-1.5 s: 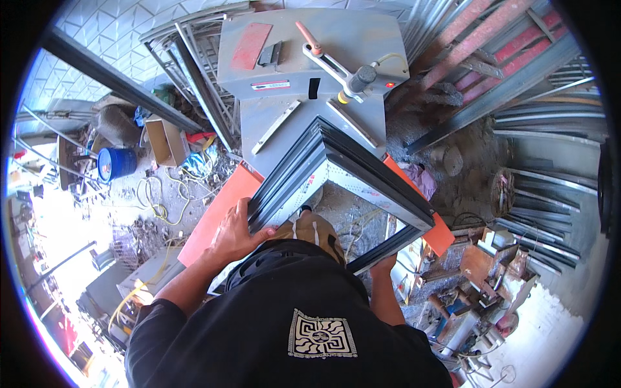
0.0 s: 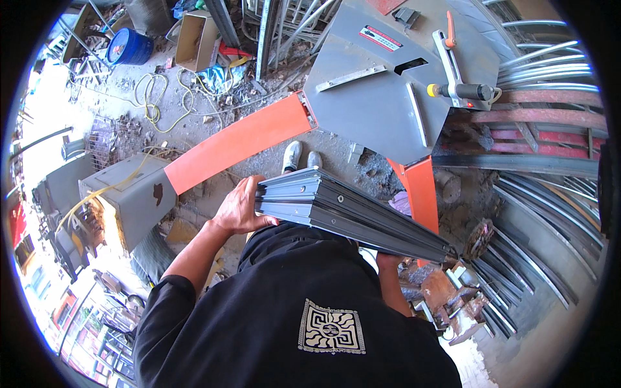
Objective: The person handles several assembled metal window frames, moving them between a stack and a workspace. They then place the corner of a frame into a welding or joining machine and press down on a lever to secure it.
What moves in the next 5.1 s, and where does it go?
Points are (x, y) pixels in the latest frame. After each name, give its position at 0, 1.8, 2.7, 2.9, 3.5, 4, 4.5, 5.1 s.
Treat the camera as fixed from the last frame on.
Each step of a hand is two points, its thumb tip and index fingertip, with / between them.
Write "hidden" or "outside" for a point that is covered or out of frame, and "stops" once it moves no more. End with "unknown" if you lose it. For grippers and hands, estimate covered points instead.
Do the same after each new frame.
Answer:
small dark metal window frame: (344, 213) (342, 220) (322, 240) (318, 242) (298, 252) (297, 256) (298, 276) (294, 281)
left hand: (281, 223)/(261, 178) (281, 209)/(274, 177) (262, 218)/(260, 192) (257, 221)/(255, 196) (242, 231)/(239, 211) (249, 251)/(243, 217) (254, 302)/(266, 268) (264, 324)/(263, 286)
right hand: (409, 240)/(401, 227) (380, 238)/(388, 236) (390, 253)/(378, 257) (386, 258)/(374, 260) (374, 271)/(362, 275) (371, 277)/(359, 278) (368, 298)/(360, 287) (365, 303)/(356, 291)

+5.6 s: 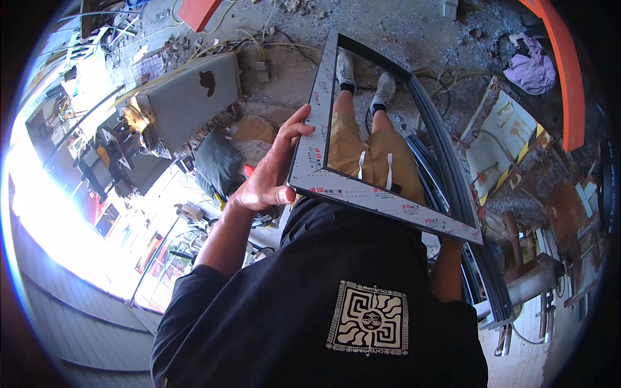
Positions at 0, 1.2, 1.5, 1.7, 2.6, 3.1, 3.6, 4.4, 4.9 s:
small dark metal window frame: (380, 141) (380, 139) (382, 126) (375, 120) (255, 122) (243, 109) (217, 92) (210, 91) (209, 95)
left hand: (294, 204)/(311, 119) (264, 150)/(293, 110) (257, 147)/(272, 114) (236, 160)/(243, 133) (218, 214)/(212, 203) (206, 194)/(202, 185) (178, 180)/(180, 166) (169, 173)/(178, 160) (247, 159)/(249, 160)
right hand: (486, 208)/(476, 188) (490, 194)/(479, 188) (497, 170)/(489, 181) (506, 141)/(499, 155) (195, 60)/(202, 62) (179, 48)/(181, 55) (160, 43)/(167, 45) (157, 59)/(175, 47) (294, 95)/(309, 89)

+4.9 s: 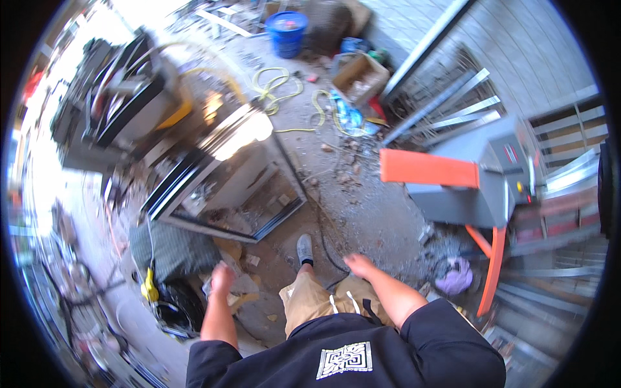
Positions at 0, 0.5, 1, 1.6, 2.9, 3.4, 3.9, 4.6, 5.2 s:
large dark metal window frame: hidden outside outside outside outside outside (389, 375) (381, 372) (390, 358)
left hand: (225, 268)/(225, 271) (285, 244)/(284, 247) (361, 217)/(356, 218) (354, 243)/(349, 242) (349, 290)/(346, 284) (374, 380)/(376, 379) outside outside outside
right hand: (341, 256)/(345, 256) (394, 311)/(389, 313) (364, 368)/(358, 370) outside outside outside (432, 386)/(437, 385) outside outside

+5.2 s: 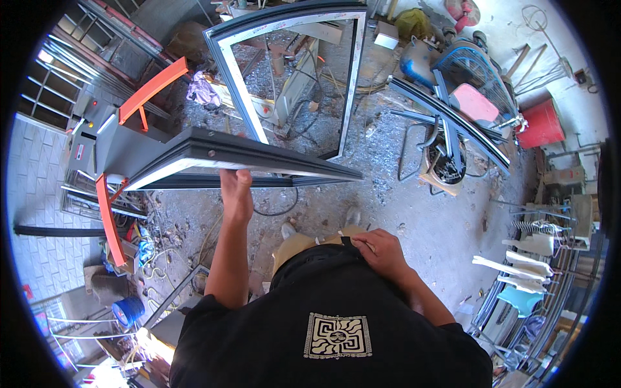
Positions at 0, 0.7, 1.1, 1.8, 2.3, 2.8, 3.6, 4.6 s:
large dark metal window frame: (238, 167) (245, 205) (236, 216) (229, 212) (235, 213) (250, 226) (234, 213) (225, 207)
left hand: (246, 165)/(233, 140) (214, 208)/(207, 203) (210, 226)/(206, 222) (227, 244)/(216, 247) (255, 264)/(236, 263) (294, 285)/(276, 283) (282, 293)/(264, 288) (260, 274)/(264, 264)
right hand: (358, 242)/(355, 236) (405, 179)/(399, 173) (394, 199)/(385, 193) (371, 141)/(364, 138) (362, 122)/(355, 121) (322, 120)/(309, 119) (214, 161)/(206, 152) (212, 164)/(207, 158)

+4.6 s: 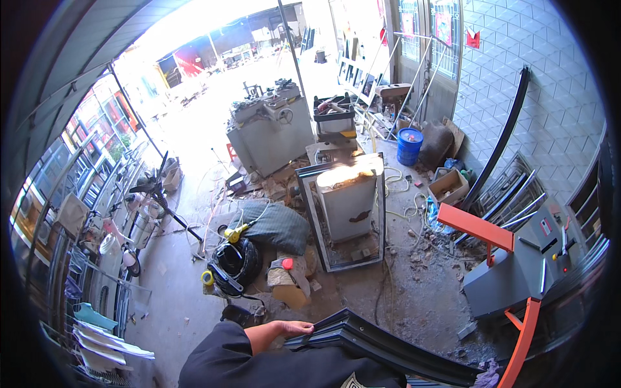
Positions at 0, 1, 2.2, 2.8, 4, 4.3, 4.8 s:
large dark metal window frame: (383, 349) (410, 304) (383, 255) (429, 275) (470, 275) (483, 290) (487, 291)
left hand: (315, 328)/(319, 332) (342, 258)/(339, 276) (323, 215)/(322, 234) (377, 210)/(372, 229) (401, 214)/(401, 232) (416, 248)/(419, 266) (429, 254)/(431, 271)
right hand: (417, 369)/(426, 367) (427, 375)/(441, 381) (380, 346)/(397, 345) (401, 365)/(418, 371) (496, 323)/(510, 319) (503, 354)/(516, 343) (501, 361)/(513, 352)

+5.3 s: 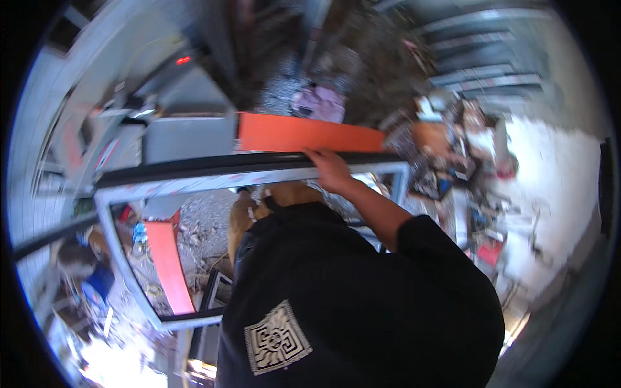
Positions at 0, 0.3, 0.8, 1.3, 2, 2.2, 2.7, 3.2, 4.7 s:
large dark metal window frame: (252, 238) (259, 226) (253, 232) (223, 221) (204, 209) (198, 203) (214, 193) (243, 203) (253, 189)
left hand: (212, 302)/(227, 294) (177, 287)/(193, 283) (174, 290)/(189, 285) (214, 304)/(224, 295) (201, 285)/(210, 278) (191, 280)/(205, 268) (184, 272)/(199, 258) (166, 256)/(181, 253) (148, 103)/(161, 111)
right hand: (320, 171)/(306, 146) (306, 164)/(299, 144) (305, 182)/(303, 157) (331, 189)/(324, 159) (319, 175)/(311, 142) (316, 166)/(308, 133) (318, 161)/(311, 129) (294, 148)/(294, 125) (462, 261)/(457, 264)

